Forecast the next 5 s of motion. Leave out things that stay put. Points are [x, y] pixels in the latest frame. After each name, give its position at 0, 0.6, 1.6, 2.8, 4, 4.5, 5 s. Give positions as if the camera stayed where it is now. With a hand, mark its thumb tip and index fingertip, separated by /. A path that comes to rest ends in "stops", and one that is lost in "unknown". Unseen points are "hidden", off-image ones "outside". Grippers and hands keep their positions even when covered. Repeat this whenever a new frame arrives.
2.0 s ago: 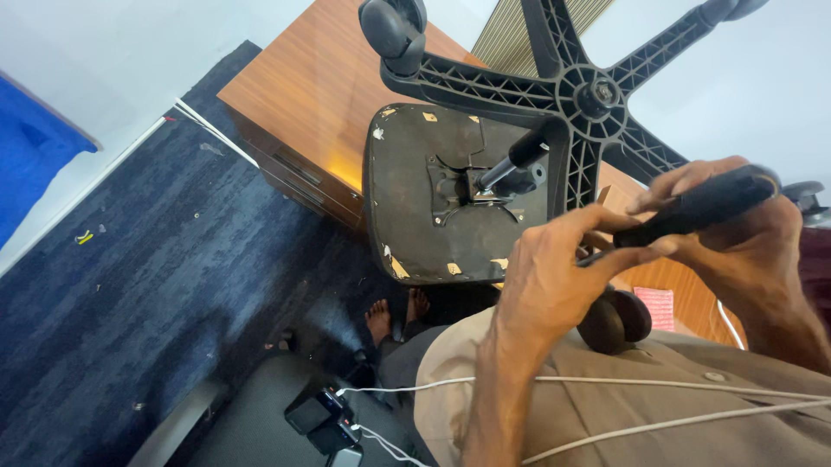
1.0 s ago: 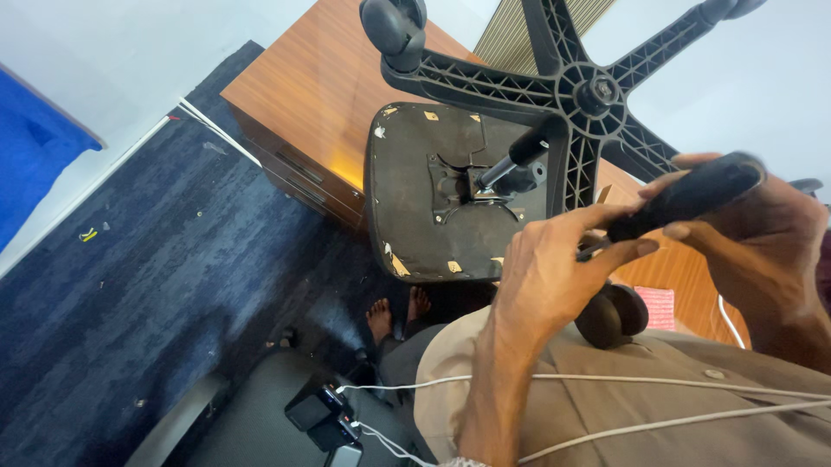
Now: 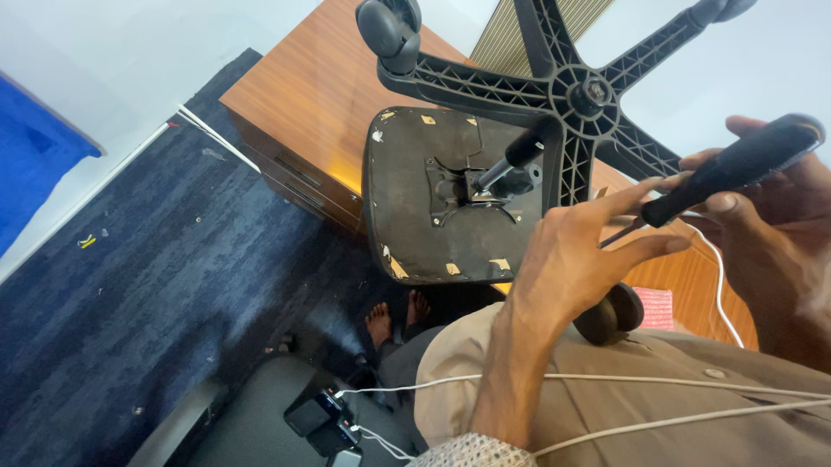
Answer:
black-handled screwdriver: [695, 189] [696, 183] [666, 197] [649, 181] [658, 184] [664, 192] [659, 182]
left hand: [675, 248]/[650, 189] [577, 249]/[573, 227] [648, 231]/[640, 193] [626, 211]/[621, 184] [661, 215]/[634, 182] [673, 226]/[637, 183] [656, 211]/[631, 176]
right hand: [710, 192]/[736, 127] [714, 185]/[751, 118] [691, 199]/[686, 154] [681, 188]/[674, 135] [654, 176]/[677, 145] [669, 177]/[687, 157] [672, 183]/[685, 133]

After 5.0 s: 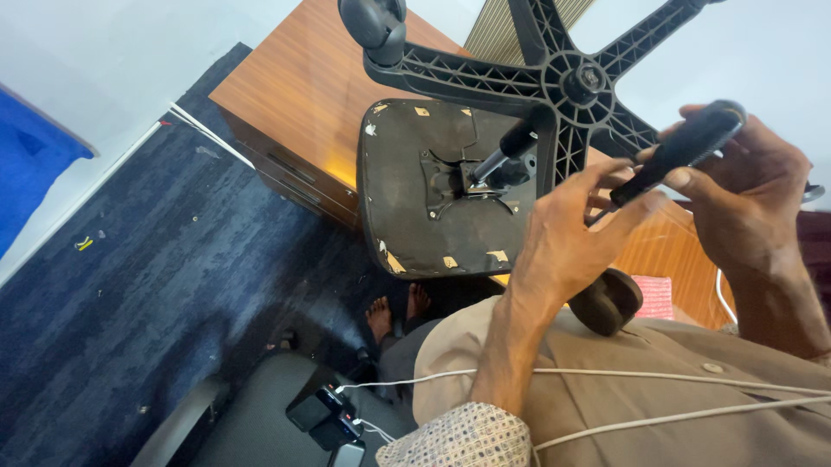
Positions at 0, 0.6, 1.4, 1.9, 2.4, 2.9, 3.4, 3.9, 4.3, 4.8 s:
black-handled screwdriver: [656, 170] [662, 171] [660, 160] [668, 163] [671, 165] [667, 162] [662, 162] [665, 169] [667, 177] [678, 147]
left hand: [653, 199]/[627, 165] [663, 201]/[631, 173] [638, 191]/[636, 167] [639, 195]/[634, 181] [640, 199]/[630, 184] [641, 197]/[632, 181] [641, 198]/[631, 168] [644, 203]/[634, 176] [669, 207]/[640, 172] [660, 183]/[648, 158]
right hand: [668, 170]/[681, 120] [671, 158]/[679, 137] [707, 162]/[706, 111] [704, 161]/[708, 105] [713, 161]/[709, 111] [683, 168]/[677, 126] [669, 172]/[666, 133] [674, 179]/[663, 143] [657, 178]/[672, 144] [699, 143]/[715, 97]

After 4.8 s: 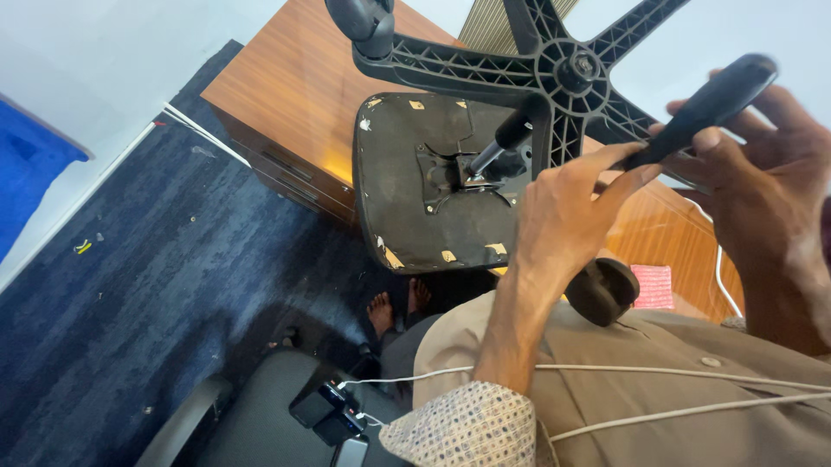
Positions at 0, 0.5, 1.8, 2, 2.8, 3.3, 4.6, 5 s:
black-handled screwdriver: [674, 135] [660, 135] [658, 147] [676, 138] [662, 149] [659, 157] [664, 145] [665, 146]
left hand: [657, 171]/[645, 147] [639, 168]/[625, 144] [646, 180]/[621, 157] [638, 163]/[635, 153] [662, 186]/[631, 158] [652, 191]/[629, 160] [637, 179]/[627, 157] [628, 175]/[626, 165]
right hand: [695, 130]/[710, 83] [674, 142]/[692, 89] [653, 155]/[664, 117] [683, 155]/[686, 105] [677, 150]/[687, 102] [670, 155]/[683, 116] [698, 156]/[687, 109] [701, 153]/[687, 107]

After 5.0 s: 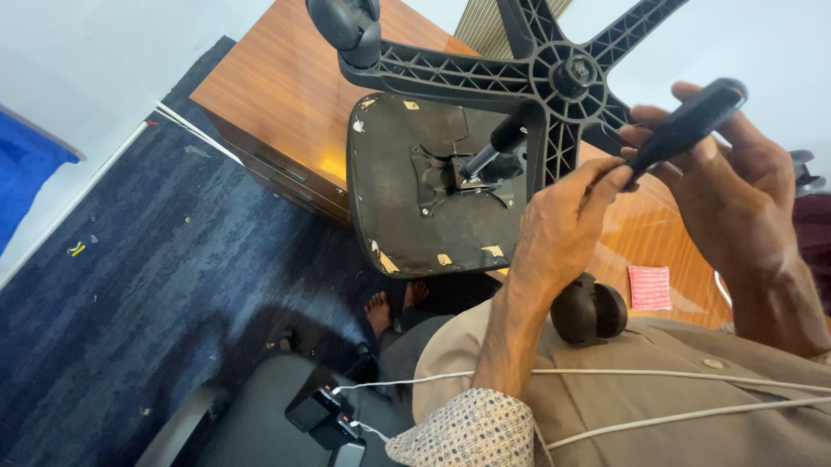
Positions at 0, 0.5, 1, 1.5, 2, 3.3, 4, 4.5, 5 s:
black-handled screwdriver: [662, 145] [659, 147] [661, 148] [660, 147] [657, 145] [660, 150] [659, 162] stops
left hand: [625, 175]/[623, 164] [638, 181]/[625, 164] [636, 177]/[624, 164] [634, 177]/[625, 161] [636, 181]/[625, 153] [636, 184]/[624, 167] [661, 193]/[628, 166] [659, 188]/[630, 162] [662, 195]/[628, 166]

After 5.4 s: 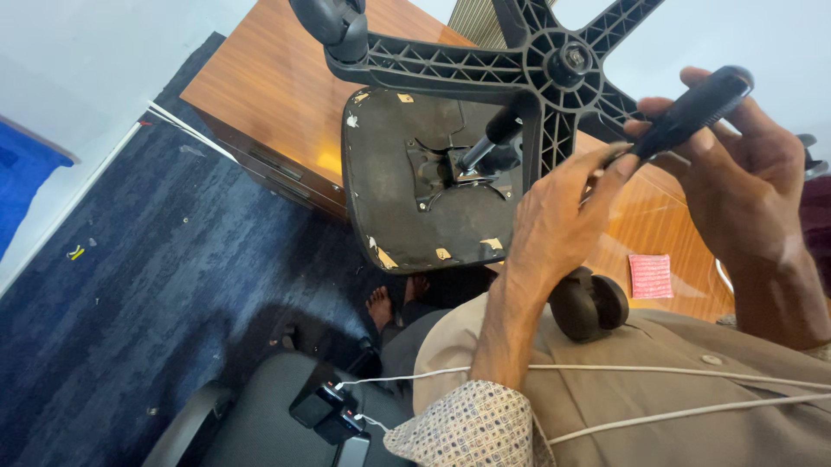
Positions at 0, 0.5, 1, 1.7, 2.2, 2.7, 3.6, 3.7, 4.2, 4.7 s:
black-handled screwdriver: [662, 134] [662, 134] [667, 136] [663, 149] [657, 146] [660, 154] [656, 141] [654, 150] [660, 153] [653, 151]
left hand: [642, 168]/[628, 143] [636, 167]/[620, 144] [637, 167]/[625, 149] [649, 188]/[624, 160] [652, 185]/[624, 159] [656, 190]/[626, 161] [626, 172]/[611, 156] [640, 183]/[619, 161] [645, 198]/[617, 163] [644, 186]/[618, 159]
right hand: [701, 144]/[695, 91] [696, 141]/[688, 91] [703, 141]/[694, 89] [658, 147]/[669, 119] [653, 149]/[664, 123] [665, 158]/[674, 128] [667, 158]/[676, 108] [654, 156]/[671, 120] [653, 162]/[658, 130] [653, 158]/[665, 116]

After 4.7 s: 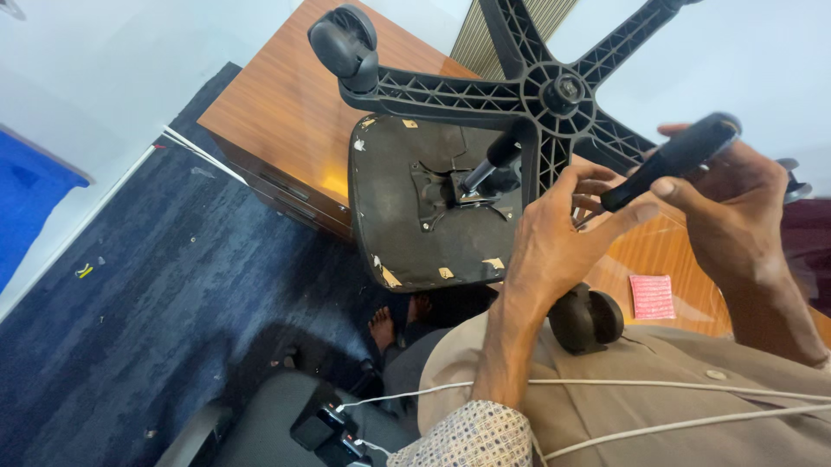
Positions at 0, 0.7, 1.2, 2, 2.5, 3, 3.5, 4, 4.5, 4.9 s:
black-handled screwdriver: [649, 174] [657, 171] [650, 159] [632, 151] [632, 146] [644, 147] [647, 156] stops
left hand: [641, 207]/[615, 181] [599, 244]/[521, 156] [553, 254]/[515, 208] [617, 182]/[602, 166] [601, 163]/[602, 171] [607, 167]/[606, 169] [626, 188]/[609, 174] [628, 187]/[610, 171] [626, 185]/[611, 170] [636, 189]/[610, 167]
right hand: [649, 181]/[659, 140] [668, 170]/[684, 129] [659, 156]/[676, 114] [647, 160]/[659, 106] [654, 156]/[658, 103] [681, 153]/[669, 106] [684, 166]/[671, 122] [700, 159]/[683, 123] [708, 149]/[678, 115] [666, 147]/[665, 127]

